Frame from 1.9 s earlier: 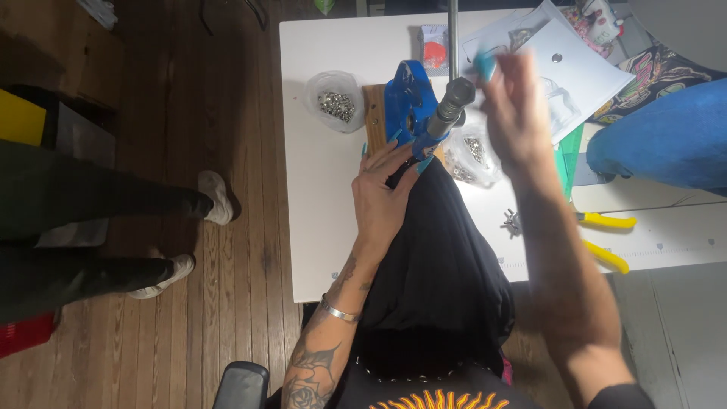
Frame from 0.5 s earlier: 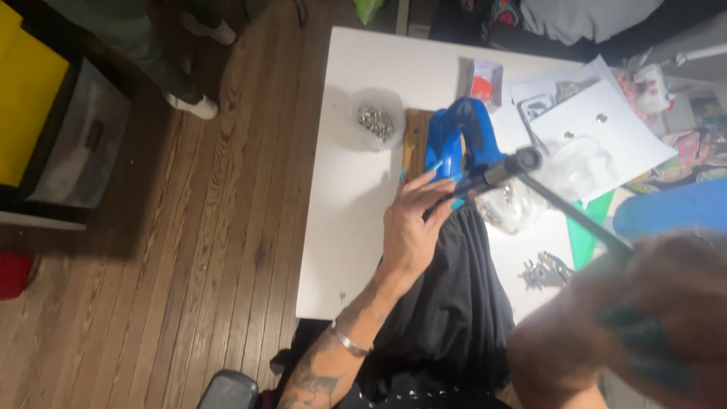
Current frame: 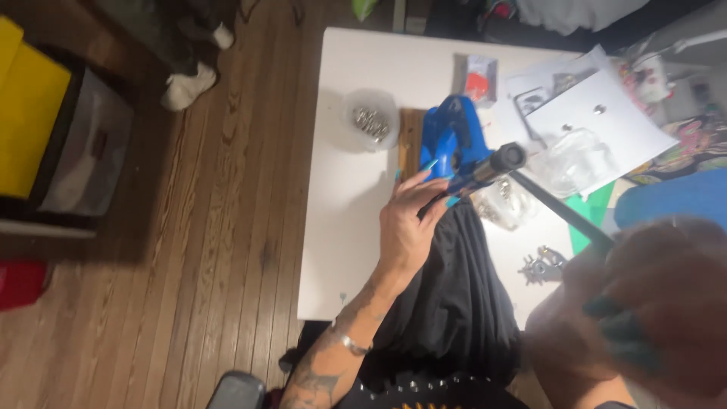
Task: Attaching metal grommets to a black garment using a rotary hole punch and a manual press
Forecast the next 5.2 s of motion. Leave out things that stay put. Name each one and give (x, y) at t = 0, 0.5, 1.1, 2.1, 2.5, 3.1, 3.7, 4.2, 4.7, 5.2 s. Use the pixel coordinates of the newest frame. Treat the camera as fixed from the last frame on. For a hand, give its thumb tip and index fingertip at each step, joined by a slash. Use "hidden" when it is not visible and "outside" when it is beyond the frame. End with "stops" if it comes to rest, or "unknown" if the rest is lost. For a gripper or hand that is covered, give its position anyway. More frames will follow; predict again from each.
black garment: (454, 295) (460, 309) (456, 303) (459, 342) (432, 389) (434, 355) (427, 361) (428, 363) stops
metal lever of the blue press: (562, 211) (541, 162) (521, 113) stops
small metal press die: hidden hidden hidden (443, 271) (449, 341) (452, 376) hidden hidden hidden hidden
left hand: (450, 193)/(447, 183) (449, 209)/(444, 180) (428, 197)/(418, 199) (460, 291)/(436, 277) (445, 360)/(437, 354) (443, 378)/(426, 380) (434, 391)/(427, 400) (444, 406)/outside outside outside

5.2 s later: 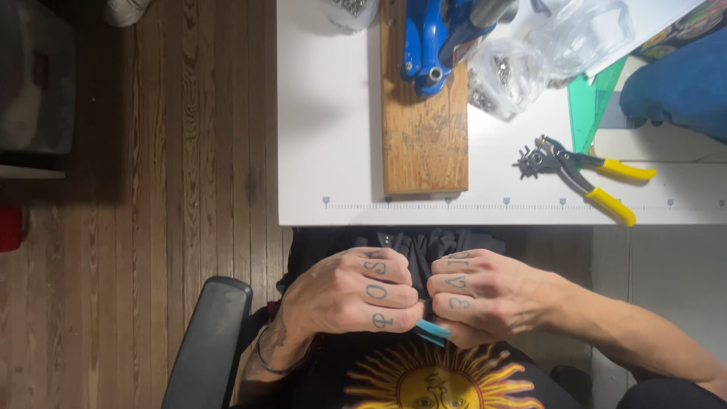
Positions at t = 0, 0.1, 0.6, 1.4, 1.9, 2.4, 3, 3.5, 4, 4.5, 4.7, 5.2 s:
black garment: (418, 248) (418, 248) (419, 251) (341, 266) (341, 278) (340, 265) (422, 274) (431, 269) (424, 265) (451, 259) (459, 259) (439, 298)
small metal press die: hidden hidden hidden hidden (435, 261) (424, 264) (471, 236) (461, 179) (450, 124) (440, 70) (439, 71) hidden
left hand: (422, 307)/(412, 312) (423, 312)/(413, 315) (406, 314)/(407, 309) (458, 281)/(444, 245) (419, 280)/(419, 255) (405, 256)/(415, 263) (384, 232)/(401, 247) (382, 251)/(373, 242) (386, 266)/(361, 269) (427, 267)/(396, 264) (437, 270)/(404, 266) (464, 225)/(451, 226)
right hand: (431, 329)/(460, 321) (435, 326)/(464, 322) (432, 329)/(430, 314) (458, 251)/(486, 269) (446, 246)/(462, 284) (423, 270)/(431, 254) (483, 227)/(463, 233) (499, 118)/(493, 80) (436, 74)/(458, 85) (434, 71)/(446, 79) (422, 76)/(447, 91) (451, 261)/(455, 236)

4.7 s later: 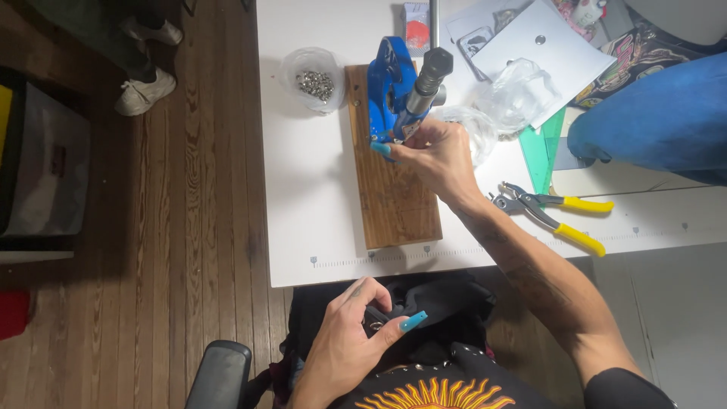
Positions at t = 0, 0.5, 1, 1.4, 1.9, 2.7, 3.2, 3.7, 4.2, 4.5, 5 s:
black garment: (432, 304) (414, 343) (436, 407) outside outside (393, 290) (401, 253) (408, 255) (391, 258) stops
yellow-handled rotary hole punch: (548, 210) (548, 210) (548, 210) (548, 210) (548, 210) (548, 210) (540, 214) (546, 214) (450, 203) (432, 207) (454, 221)
left hand: (412, 316)/(384, 315) (424, 273)/(414, 275) (430, 349)/(420, 332) (473, 405)/(462, 376) outside (374, 237)/(373, 254) (373, 213)/(371, 233) (374, 213)/(374, 225) (368, 208)/(362, 210) (369, 209)/(367, 210) (375, 219)/(370, 219)
right hand: (383, 146)/(406, 156) (427, 306)/(427, 283) (470, 328)/(463, 333) (514, 373)/(507, 377) outside (417, 219)/(422, 228) (579, 246)/(584, 200) (578, 239)/(587, 190) (488, 197)/(470, 164) (473, 205)/(445, 169) (493, 215)/(464, 199)

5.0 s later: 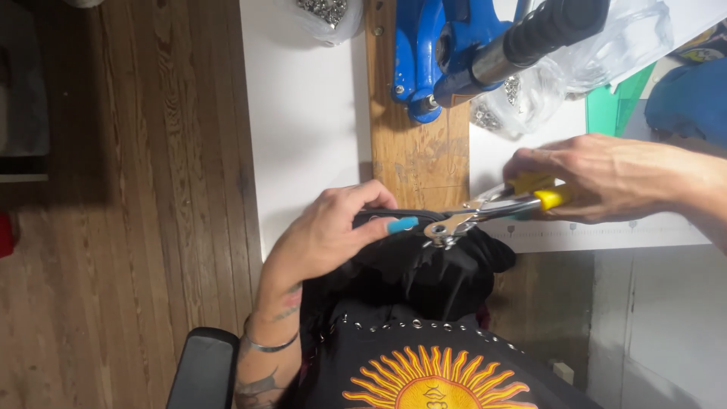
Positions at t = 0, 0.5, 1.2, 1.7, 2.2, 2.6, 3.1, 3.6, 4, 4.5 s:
black garment: (415, 273) (404, 269) (382, 287) (383, 290) (385, 290) (386, 291) (387, 297) (388, 303) (399, 296) (430, 285)
yellow-handled rotary hole punch: (488, 210) (481, 198) (466, 219) (471, 232) (475, 234) (473, 234) (472, 241) (476, 250) (517, 233) (626, 204)
left hand: (398, 220)/(389, 214) (394, 192)/(391, 201) (388, 207)/(382, 209) (401, 219)/(391, 220) (404, 220)/(393, 221) (405, 222)/(395, 222) (407, 227)/(396, 227) (412, 235)/(403, 236) (398, 225)/(392, 225) (388, 212)/(383, 222)
right hand: (543, 212)/(507, 184) (520, 219)/(489, 192) (527, 214)/(484, 172) (532, 219)/(493, 184) (531, 221)/(495, 186) (519, 227)/(499, 190) (497, 199)/(502, 186) (498, 197)/(511, 183) (555, 220)/(532, 170) (590, 221)/(638, 195)

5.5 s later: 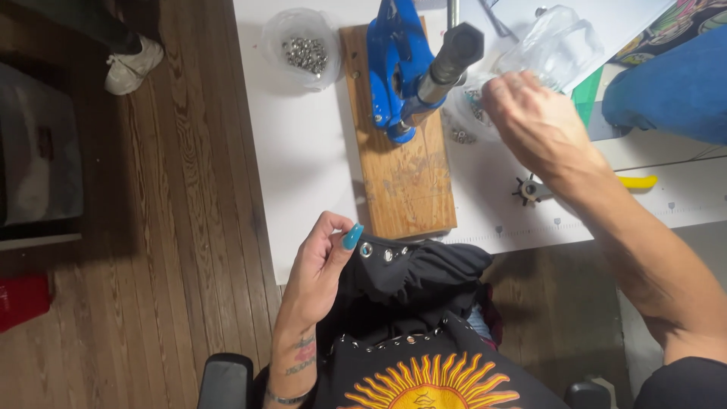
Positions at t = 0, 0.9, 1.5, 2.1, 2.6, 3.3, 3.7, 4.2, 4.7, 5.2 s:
black garment: (409, 284) (411, 297) (416, 306) (412, 321) (407, 316) (410, 302) (412, 307) (415, 308) (412, 309) (389, 301)
left hand: (353, 234)/(354, 243) (358, 220)/(356, 218) (366, 212)/(359, 210) (360, 210)/(355, 208) (364, 209)/(358, 209) (407, 234)/(403, 246) (412, 243)/(423, 246) (397, 233)/(404, 248) (390, 231)/(389, 246) (329, 251)/(338, 258)
right hand: (497, 101)/(499, 91) (386, 230)/(383, 234) (391, 229)/(388, 236) (386, 235)/(380, 235) (395, 225)/(391, 227) (411, 218)/(415, 233) (415, 231)/(417, 237) (412, 238)/(417, 237) (394, 229)/(403, 233) (344, 153)/(344, 156)

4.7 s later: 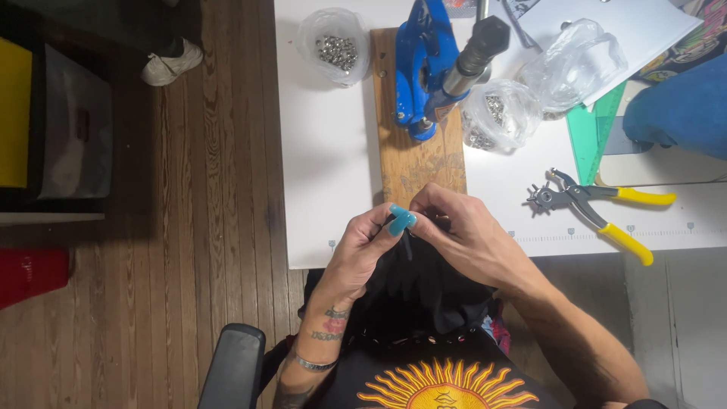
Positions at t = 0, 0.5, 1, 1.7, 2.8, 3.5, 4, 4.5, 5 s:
black garment: (418, 293) (396, 286) (390, 298) (389, 293) (435, 311) (439, 316) (443, 309) (432, 271) (429, 236)
small silver grommet: hidden hidden (343, 248) hidden (420, 216) hidden hidden (423, 173) hidden
left hand: (402, 217)/(400, 232) (342, 234)/(351, 241) (328, 255)/(331, 236) (343, 230)/(349, 259) (417, 231)/(409, 252) (410, 241)/(406, 259) (429, 252)/(416, 265) (417, 160)/(414, 185) (407, 110)/(403, 136)
right hand: (406, 215)/(414, 221) (365, 139)/(365, 141) (348, 73)/(343, 48) (355, 179)/(364, 177) (433, 222)/(432, 243) (428, 232)/(421, 251) (448, 233)/(441, 239) (453, 162)/(446, 179) (456, 102)/(454, 119)

